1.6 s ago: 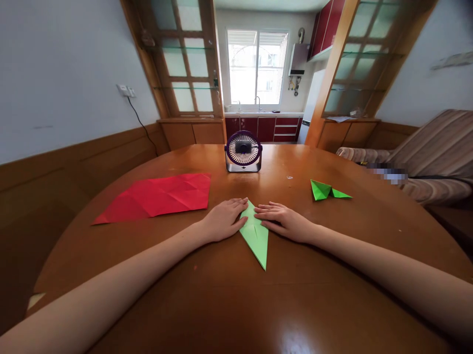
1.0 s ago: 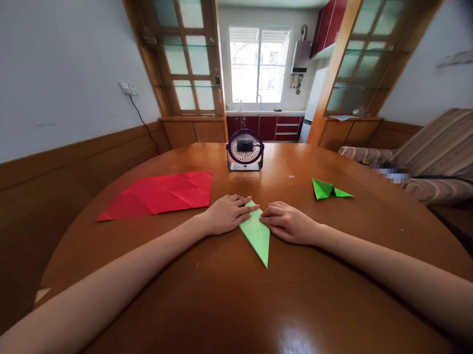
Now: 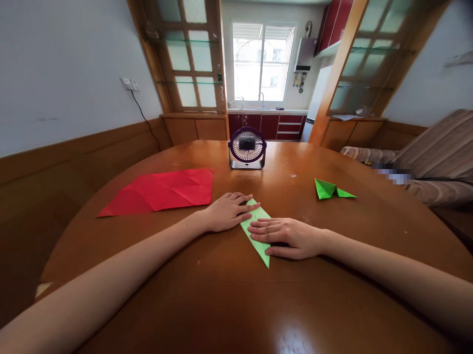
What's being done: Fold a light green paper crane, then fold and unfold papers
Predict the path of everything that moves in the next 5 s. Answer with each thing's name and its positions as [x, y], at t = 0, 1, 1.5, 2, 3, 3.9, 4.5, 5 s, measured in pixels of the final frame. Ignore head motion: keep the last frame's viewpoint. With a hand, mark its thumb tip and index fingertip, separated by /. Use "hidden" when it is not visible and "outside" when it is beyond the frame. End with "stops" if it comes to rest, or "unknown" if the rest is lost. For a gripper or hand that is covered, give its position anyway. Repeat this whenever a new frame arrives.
left hand: [252, 216]/[260, 205] [249, 224]/[258, 203] [248, 221]/[253, 208] [247, 230]/[257, 210] [253, 238]/[263, 232] [254, 232]/[252, 232] [255, 224]/[249, 228] [256, 223]/[249, 228]
right hand: [270, 256]/[247, 240] [276, 226]/[266, 227] [276, 225]/[265, 222] [277, 233]/[270, 234] [277, 227]/[267, 224] [271, 233]/[268, 231] [267, 224]/[271, 228] [267, 224]/[271, 227]

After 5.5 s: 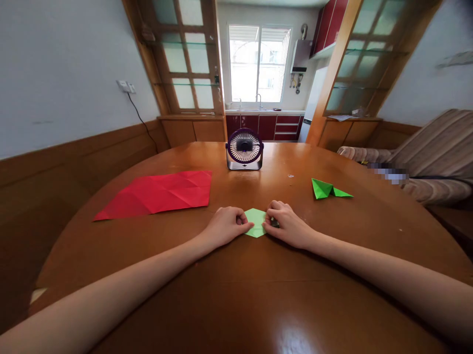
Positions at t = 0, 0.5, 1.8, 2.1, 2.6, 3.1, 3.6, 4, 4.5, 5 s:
left hand: [254, 224]/[246, 228] [254, 225]/[246, 228] [242, 230]/[241, 222] [251, 232]/[252, 226] [246, 218]/[245, 222] [257, 231]/[257, 221] [248, 223]/[254, 225] [254, 228]/[257, 215] [253, 222]/[254, 223] [252, 220]/[256, 217]
right hand: [264, 225]/[269, 228] [270, 233]/[257, 235] [289, 231]/[281, 239] [286, 228]/[280, 235] [277, 230]/[267, 233] [274, 222]/[259, 215] [274, 230]/[260, 228] [269, 227]/[258, 222] [267, 220]/[264, 222] [264, 215]/[268, 217]

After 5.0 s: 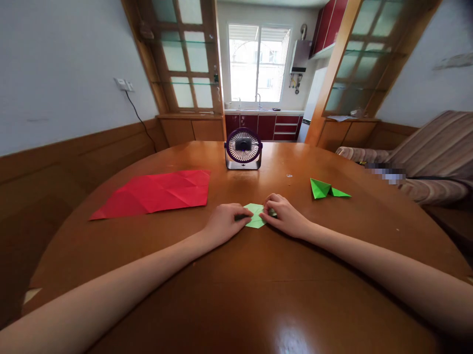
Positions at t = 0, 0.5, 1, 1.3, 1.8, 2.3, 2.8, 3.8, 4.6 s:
left hand: [250, 219]/[254, 217] [248, 223]/[257, 222] [246, 228]/[257, 223] [246, 228]/[255, 226] [235, 227]/[244, 229] [239, 223]/[249, 221] [238, 208]/[245, 209] [240, 203]/[226, 217] [252, 228]/[255, 223]
right hand: [262, 214]/[266, 217] [262, 215]/[266, 217] [266, 228]/[256, 227] [271, 227]/[261, 226] [280, 223]/[274, 227] [277, 225]/[270, 220] [276, 215]/[266, 214] [272, 205]/[271, 210] [269, 213]/[265, 214]

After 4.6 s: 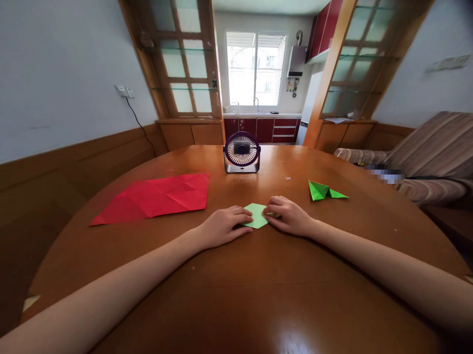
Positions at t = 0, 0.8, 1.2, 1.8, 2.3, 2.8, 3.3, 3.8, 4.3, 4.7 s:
left hand: [251, 231]/[254, 226] [247, 219]/[243, 222] [247, 219]/[254, 213] [247, 220]/[257, 217] [247, 222]/[253, 217] [242, 223]/[250, 221] [253, 225]/[253, 224] [245, 221]/[249, 219] [246, 221]/[249, 216] [251, 223]/[252, 213]
right hand: [267, 216]/[264, 217] [265, 216]/[268, 220] [265, 216]/[269, 219] [270, 222]/[257, 224] [271, 224]/[257, 224] [280, 225]/[272, 227] [279, 221]/[277, 227] [274, 220]/[266, 224] [268, 226]/[258, 223] [267, 219]/[256, 215]

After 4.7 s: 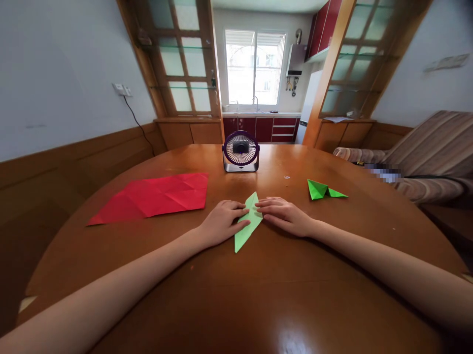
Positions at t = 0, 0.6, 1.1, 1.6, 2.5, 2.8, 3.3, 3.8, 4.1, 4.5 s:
left hand: [250, 223]/[251, 213] [251, 229]/[253, 223] [247, 230]/[251, 226] [246, 219]/[249, 217] [245, 223]/[253, 221] [241, 225]/[251, 223] [241, 227]/[254, 224] [247, 223]/[253, 221] [249, 220]/[253, 218] [248, 213]/[253, 210]
right hand: [266, 218]/[255, 214] [264, 220]/[259, 216] [264, 227]/[261, 227] [262, 219]/[265, 222] [264, 230]/[249, 227] [272, 229]/[259, 228] [279, 225]/[274, 230] [266, 223]/[259, 221] [262, 220]/[258, 221] [263, 211]/[262, 212]

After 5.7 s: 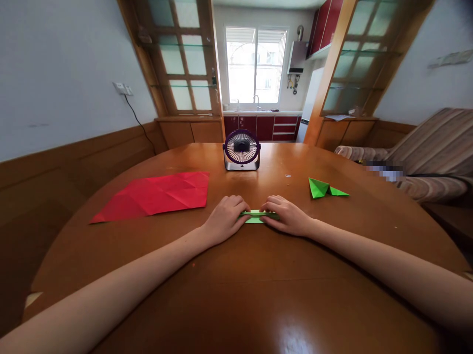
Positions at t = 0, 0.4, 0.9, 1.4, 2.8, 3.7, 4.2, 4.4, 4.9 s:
light green folded origami paper: [254, 216] [254, 215] [250, 210] [249, 205] [249, 216] [244, 195] [251, 212] stops
left hand: [250, 215]/[249, 215] [251, 214]/[247, 214] [237, 206]/[235, 203] [232, 201]/[230, 195] [237, 211]/[236, 215] [243, 194]/[240, 198] [253, 207]/[249, 206] [253, 203]/[251, 208] [257, 211]/[249, 212]
right hand: [264, 218]/[261, 216] [265, 215]/[261, 217] [266, 212]/[262, 214] [267, 209]/[263, 211] [264, 217]/[263, 218] [274, 191]/[271, 183] [260, 207]/[263, 205] [259, 207]/[263, 204] [256, 214]/[261, 198]

